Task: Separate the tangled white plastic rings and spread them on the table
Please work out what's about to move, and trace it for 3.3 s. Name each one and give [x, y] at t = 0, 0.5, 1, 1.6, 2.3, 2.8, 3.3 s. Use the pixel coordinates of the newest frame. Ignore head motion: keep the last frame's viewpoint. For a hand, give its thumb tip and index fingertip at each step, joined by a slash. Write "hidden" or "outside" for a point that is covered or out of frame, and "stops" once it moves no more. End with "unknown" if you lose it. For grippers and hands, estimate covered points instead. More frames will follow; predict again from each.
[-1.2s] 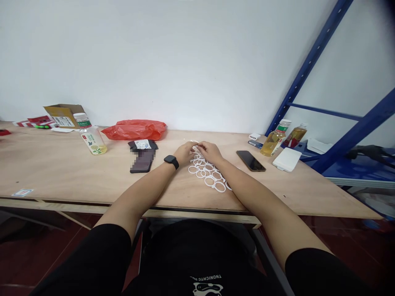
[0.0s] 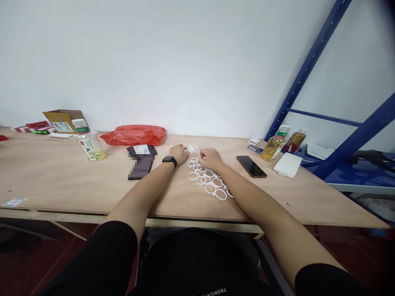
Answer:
white plastic ring: hidden [196, 155] [199, 152] [198, 154] [195, 147] [193, 148] hidden
left hand: [189, 153]/[187, 149] [189, 152]/[190, 153] [198, 156]/[199, 154] [199, 155]/[201, 150] [190, 146]/[193, 144] [191, 151]/[190, 151] [199, 157]/[198, 158]
right hand: [201, 158]/[201, 158] [198, 157]/[198, 155] [203, 153]/[199, 149] [201, 151]/[200, 153] [202, 153]/[201, 153] [198, 158]/[199, 160] [201, 153]/[198, 154]

